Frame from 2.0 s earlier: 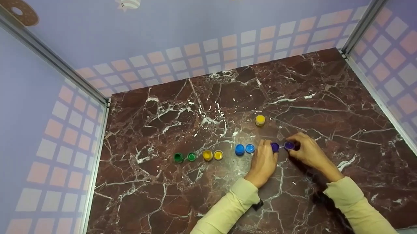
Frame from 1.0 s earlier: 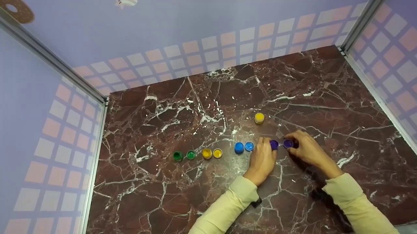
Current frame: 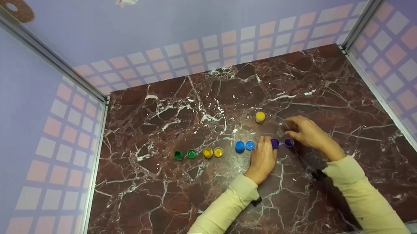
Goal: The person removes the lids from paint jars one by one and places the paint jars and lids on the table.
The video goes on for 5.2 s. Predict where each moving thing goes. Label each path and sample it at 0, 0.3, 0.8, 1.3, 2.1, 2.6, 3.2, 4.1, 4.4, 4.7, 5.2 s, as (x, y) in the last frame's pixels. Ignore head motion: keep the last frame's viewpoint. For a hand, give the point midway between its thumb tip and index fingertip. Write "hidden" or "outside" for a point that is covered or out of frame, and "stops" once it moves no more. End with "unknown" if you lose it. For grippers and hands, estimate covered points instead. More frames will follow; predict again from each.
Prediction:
yellow paint jar: (260, 119) (260, 119) (260, 119) (260, 118) (267, 118) (279, 117) (290, 118) (296, 129) (291, 135) (286, 139) (282, 138)
clear lid with yellow paint: (260, 116) (260, 116) (260, 116) (260, 116) (267, 114) (279, 115) (291, 115) (298, 127) (293, 132) (288, 136) (284, 135)
left hand: (270, 141) (271, 141) (271, 142) (270, 142) (270, 142) (272, 142) (270, 135) (289, 135) (287, 136) (284, 138) (279, 137)
right hand: (283, 124) (280, 115) (265, 113) (256, 115) (261, 114) (274, 113) (283, 114) (290, 128) (285, 134) (281, 138) (276, 136)

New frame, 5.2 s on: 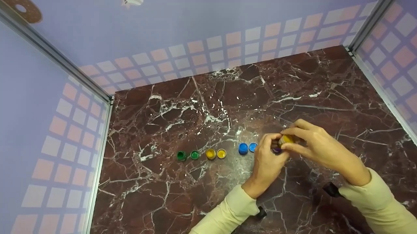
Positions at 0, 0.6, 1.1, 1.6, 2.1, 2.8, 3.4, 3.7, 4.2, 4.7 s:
yellow paint jar: (286, 141) (282, 143) (280, 148) (269, 147) (265, 146) (263, 147) (262, 150) (260, 153) (255, 155) (250, 157)
clear lid with yellow paint: (288, 138) (283, 142) (281, 147) (270, 144) (266, 144) (264, 146) (263, 149) (261, 153) (257, 154) (252, 156)
left hand: (283, 140) (283, 138) (282, 144) (270, 144) (265, 143) (263, 144) (262, 147) (262, 151) (257, 156) (251, 156)
right hand: (280, 139) (280, 142) (279, 147) (271, 137) (259, 140) (257, 144) (257, 148) (257, 155) (254, 162) (250, 157)

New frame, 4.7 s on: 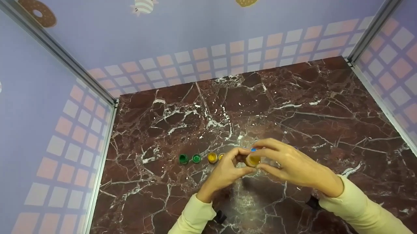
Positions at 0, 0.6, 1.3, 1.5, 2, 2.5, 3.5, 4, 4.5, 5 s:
right hand: (252, 159) (250, 148) (247, 153) (248, 155) (247, 161) (249, 166) (248, 171) (246, 158) (246, 152) (246, 157)

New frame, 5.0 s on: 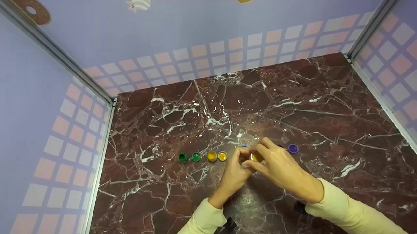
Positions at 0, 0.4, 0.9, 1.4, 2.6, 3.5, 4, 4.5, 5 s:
yellow paint jar: (256, 157) (257, 157) (257, 158) hidden hidden (262, 154) (264, 152) (264, 152) (273, 153)
clear lid with yellow paint: (257, 156) (258, 157) (258, 158) hidden hidden (275, 151) (282, 145) (292, 140) (303, 140)
left hand: (253, 157) (254, 157) (254, 158) (256, 157) (260, 157) (262, 152) (263, 149) (264, 150) (272, 151)
right hand: (245, 155) (247, 156) (248, 157) (249, 158) (257, 159) (269, 148) (276, 143) (288, 138) (297, 139)

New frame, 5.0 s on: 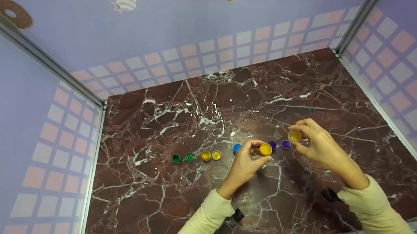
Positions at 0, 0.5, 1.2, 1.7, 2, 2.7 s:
yellow paint jar: (265, 150) (281, 151) (299, 148) (306, 150) (308, 144) (306, 142)
clear lid with yellow paint: (295, 136) (307, 132) (315, 134) (318, 138) (317, 141) (316, 141)
left hand: (265, 148) (280, 150) (297, 146) (304, 147) (305, 142) (299, 141)
right hand: (288, 135) (302, 131) (310, 132) (312, 134) stops

